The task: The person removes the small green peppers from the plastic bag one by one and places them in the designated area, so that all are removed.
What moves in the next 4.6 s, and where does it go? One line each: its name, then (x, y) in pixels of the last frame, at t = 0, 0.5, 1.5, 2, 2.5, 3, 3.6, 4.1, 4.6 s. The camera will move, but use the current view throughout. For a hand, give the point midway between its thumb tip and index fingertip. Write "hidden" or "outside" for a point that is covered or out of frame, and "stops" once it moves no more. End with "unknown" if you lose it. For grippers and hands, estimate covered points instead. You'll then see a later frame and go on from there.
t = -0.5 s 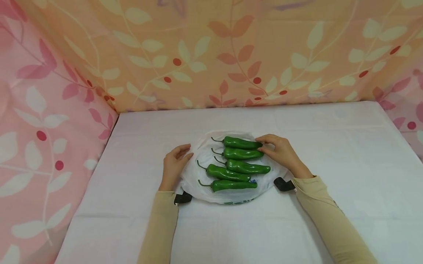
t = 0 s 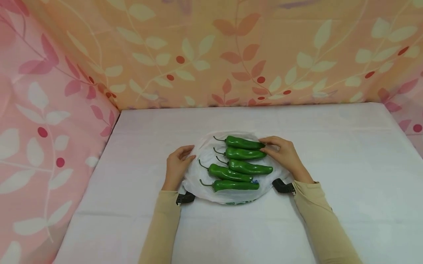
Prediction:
green pepper: (243, 144) (243, 143) (244, 142) (245, 142) (245, 143) (245, 143) (248, 136) (258, 126) (269, 120)
right hand: (260, 146) (258, 147) (258, 146) (260, 145) (261, 148) (259, 148) (262, 143) (271, 136) (279, 131)

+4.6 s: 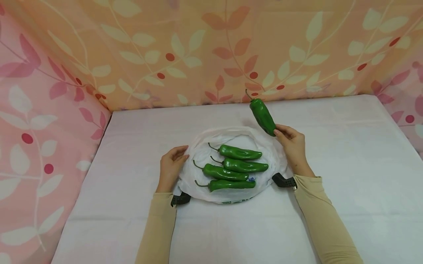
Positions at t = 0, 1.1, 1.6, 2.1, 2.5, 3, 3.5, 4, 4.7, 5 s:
green pepper: (263, 117) (279, 119) (279, 124) stops
right hand: (274, 127) (288, 128) (288, 131) (284, 132) (285, 131) (290, 130) (279, 129) (258, 144) (247, 153) (246, 154)

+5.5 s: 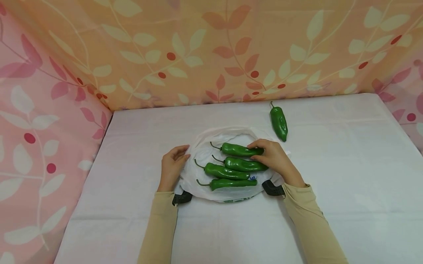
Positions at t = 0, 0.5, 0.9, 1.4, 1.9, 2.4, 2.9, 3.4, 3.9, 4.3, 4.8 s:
green pepper: (241, 150) (241, 149) (241, 150) (241, 149) (242, 145) (246, 139) (252, 134) (258, 130) (264, 126) (270, 124) (280, 122)
right hand: (249, 153) (249, 153) (250, 153) (252, 151) (254, 148) (258, 144) (264, 139) (269, 136) (275, 133) (281, 130) (288, 128)

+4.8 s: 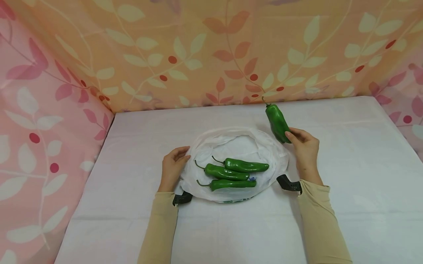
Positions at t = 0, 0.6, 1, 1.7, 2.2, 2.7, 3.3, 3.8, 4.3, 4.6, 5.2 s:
green pepper: (278, 123) (285, 122) (288, 122) stops
right hand: (287, 130) (292, 129) (294, 128) (298, 128) (298, 128) (296, 127) (299, 129) (297, 131) (297, 132) (299, 133) (301, 134)

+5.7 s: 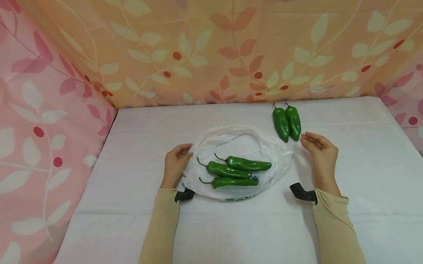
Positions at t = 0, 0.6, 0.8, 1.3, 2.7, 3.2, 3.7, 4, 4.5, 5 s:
green pepper: (247, 164) (247, 164) (247, 164) (247, 164) (246, 161) (247, 161) (247, 161) (248, 160) (249, 157) (252, 150)
right hand: (304, 136) (287, 146) (278, 151) (268, 159) (258, 167) (259, 165) (260, 164) (261, 162) (263, 160) (267, 153)

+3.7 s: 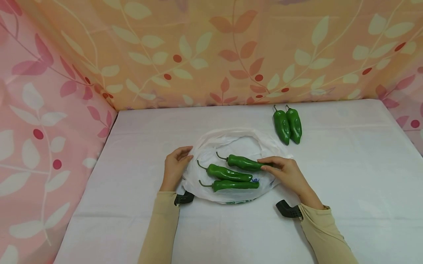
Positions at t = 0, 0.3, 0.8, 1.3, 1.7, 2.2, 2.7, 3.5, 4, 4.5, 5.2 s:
green pepper: (248, 164) (249, 162) (249, 159) (253, 152) (257, 145) (263, 141) (267, 136) (275, 132) (284, 129) (294, 126) (302, 124)
right hand: (261, 166) (261, 165) (263, 162) (267, 156) (273, 150) (278, 147) (282, 142) (289, 139) (297, 137) (305, 134) (312, 132)

